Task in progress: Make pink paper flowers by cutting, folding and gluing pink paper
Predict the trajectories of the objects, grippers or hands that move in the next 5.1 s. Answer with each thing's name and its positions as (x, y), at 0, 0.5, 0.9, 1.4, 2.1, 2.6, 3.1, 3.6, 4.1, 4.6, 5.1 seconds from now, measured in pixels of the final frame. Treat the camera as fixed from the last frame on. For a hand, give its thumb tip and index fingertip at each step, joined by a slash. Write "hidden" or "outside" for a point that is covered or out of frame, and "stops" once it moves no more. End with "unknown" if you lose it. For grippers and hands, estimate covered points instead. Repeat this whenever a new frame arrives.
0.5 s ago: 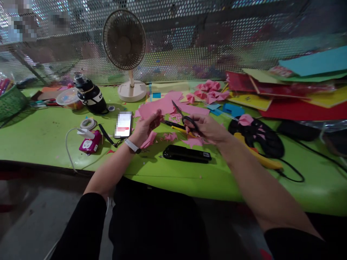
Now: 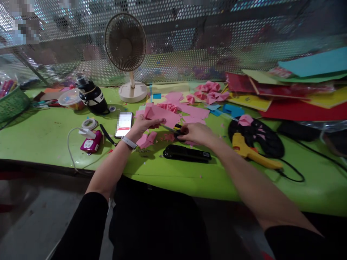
pink paper sheet: (163, 116) (166, 125) (167, 124) (176, 119) (174, 124) (174, 124) (173, 125) (174, 125) (176, 125) (174, 121) (176, 121)
left hand: (165, 121)/(162, 122) (167, 130)/(160, 130) (166, 129)/(160, 128) (160, 113)/(153, 116) (170, 119)/(172, 125) (178, 132)/(177, 128) (178, 132)/(178, 128) (178, 132)/(178, 126) (178, 131)/(175, 127) (177, 130)/(174, 123) (174, 132)/(171, 123)
right hand: (177, 139)/(183, 136) (175, 128)/(181, 130) (174, 130)/(175, 121) (181, 122)/(179, 117) (176, 125)/(179, 128) (175, 126)/(180, 125) (175, 126)/(180, 126) (179, 121)/(185, 122) (179, 121)/(183, 125) (176, 125)/(181, 132) (180, 123)/(188, 129)

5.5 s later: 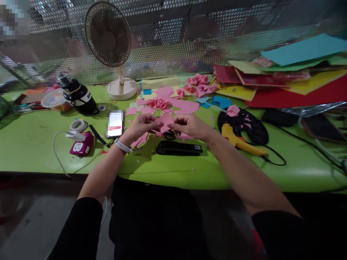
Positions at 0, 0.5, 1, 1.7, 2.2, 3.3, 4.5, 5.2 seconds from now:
black-handled scissors: (169, 134) (169, 131) (173, 129) (178, 107) (169, 116) (171, 121) stops
pink paper sheet: (165, 122) (155, 113) (149, 109) (160, 120) (143, 106) (149, 108) (146, 108) (149, 110)
left hand: (164, 125)/(159, 124) (154, 114)/(150, 113) (150, 111)/(147, 110) (165, 121)/(161, 123) (141, 108)/(142, 107) (147, 109)/(149, 109) (149, 112)/(148, 112) (154, 115)/(154, 114)
right hand: (167, 127)/(175, 131) (172, 135)/(172, 131) (179, 134)/(180, 131) (168, 119)/(178, 108) (170, 127)/(170, 121) (177, 122)/(171, 127) (174, 120)/(172, 127) (174, 121)/(172, 129)

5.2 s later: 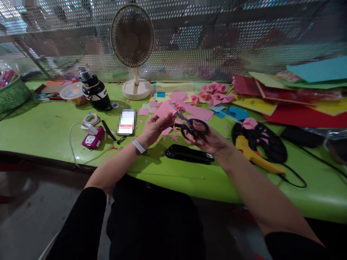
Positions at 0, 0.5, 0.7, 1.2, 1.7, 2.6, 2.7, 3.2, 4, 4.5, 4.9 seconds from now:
black-handled scissors: (189, 123) (192, 119) (196, 115) (189, 128) (187, 128) (187, 128) (187, 128) hidden hidden hidden hidden
pink paper sheet: (165, 111) (169, 114) (162, 115) (158, 127) (158, 126) (157, 126) (157, 125) hidden hidden hidden hidden
pink paper piece: (179, 96) (179, 96) (179, 96) (179, 96) (179, 96) (181, 86) (181, 84) (169, 125) (171, 122) (174, 119) (171, 121)
left hand: (169, 117)/(169, 115) (173, 119)/(174, 120) (167, 120)/(167, 120) (161, 130)/(157, 130) (157, 129)/(156, 127) (165, 129)/(155, 125) (165, 121)/(155, 117) (171, 118)/(163, 125) (171, 112)/(175, 121) (176, 126)/(177, 122) (173, 123)/(171, 125)
right hand: (192, 124)/(186, 132) (195, 119)/(190, 126) (193, 121)/(197, 122) (192, 133)/(198, 132) (191, 94)/(193, 94) (178, 92)/(182, 88) (178, 92)/(182, 87) (173, 131)/(169, 113) (180, 122)/(180, 122) (180, 123)/(181, 123) (178, 126)/(179, 125)

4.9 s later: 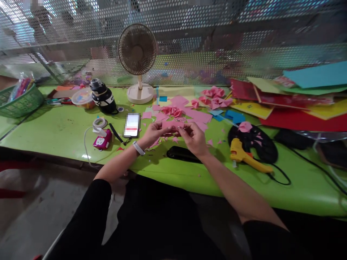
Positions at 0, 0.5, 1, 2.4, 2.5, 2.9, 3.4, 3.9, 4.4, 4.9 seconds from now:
pink paper piece: (172, 126) (173, 127) (172, 129) (174, 128) (174, 129) (182, 119) (175, 129) (174, 129) (177, 129) (178, 129)
left hand: (174, 128)/(172, 129) (174, 129)/(174, 129) (176, 131)/(176, 130) (176, 136)/(174, 128) (175, 136)/(174, 127) (167, 120)/(167, 117) (171, 125)/(168, 129) (175, 131)/(169, 133) (177, 132)/(178, 133) (178, 135)/(179, 133)
right hand: (178, 130)/(180, 129) (178, 130)/(180, 130) (176, 130)/(182, 135) (177, 136)/(179, 139) (177, 136)/(179, 140) (184, 127)/(185, 133) (185, 135)/(180, 128) (177, 139)/(174, 136) (179, 131)/(179, 130) (179, 132)/(179, 130)

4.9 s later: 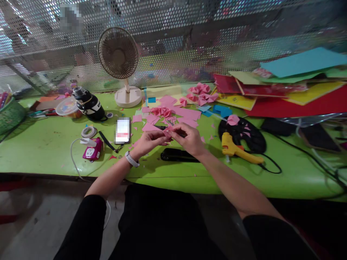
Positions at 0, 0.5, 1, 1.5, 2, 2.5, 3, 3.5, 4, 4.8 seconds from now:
black-handled scissors: hidden hidden hidden hidden hidden hidden (182, 132) (179, 131) (179, 125) (169, 134)
pink paper piece: (169, 132) (168, 133) (169, 132) (168, 136) (167, 135) (168, 137) (165, 130) (159, 128) (153, 127) (154, 126)
left hand: (169, 139)/(170, 136) (167, 136)/(169, 136) (167, 135)/(167, 137) (169, 139)/(166, 142) (170, 138)/(166, 141) (172, 142)/(168, 144) (167, 132)/(165, 135) (161, 128)/(160, 131) (157, 124)/(157, 128) (159, 125)/(158, 129)
right hand: (169, 135)/(170, 133) (169, 134)/(168, 134) (171, 130)/(174, 130) (169, 133)/(175, 140) (167, 133)/(172, 141) (168, 134)/(176, 141) (178, 124)/(179, 133) (182, 138)/(186, 135) (176, 132)/(181, 131) (166, 144)/(171, 140)

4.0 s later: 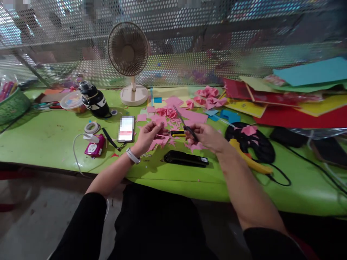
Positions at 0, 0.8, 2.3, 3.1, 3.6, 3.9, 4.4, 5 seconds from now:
black-handled scissors: (185, 127) (175, 136) stops
right hand: (182, 134)/(187, 133) (172, 146)/(176, 142) (172, 144)/(179, 142) stops

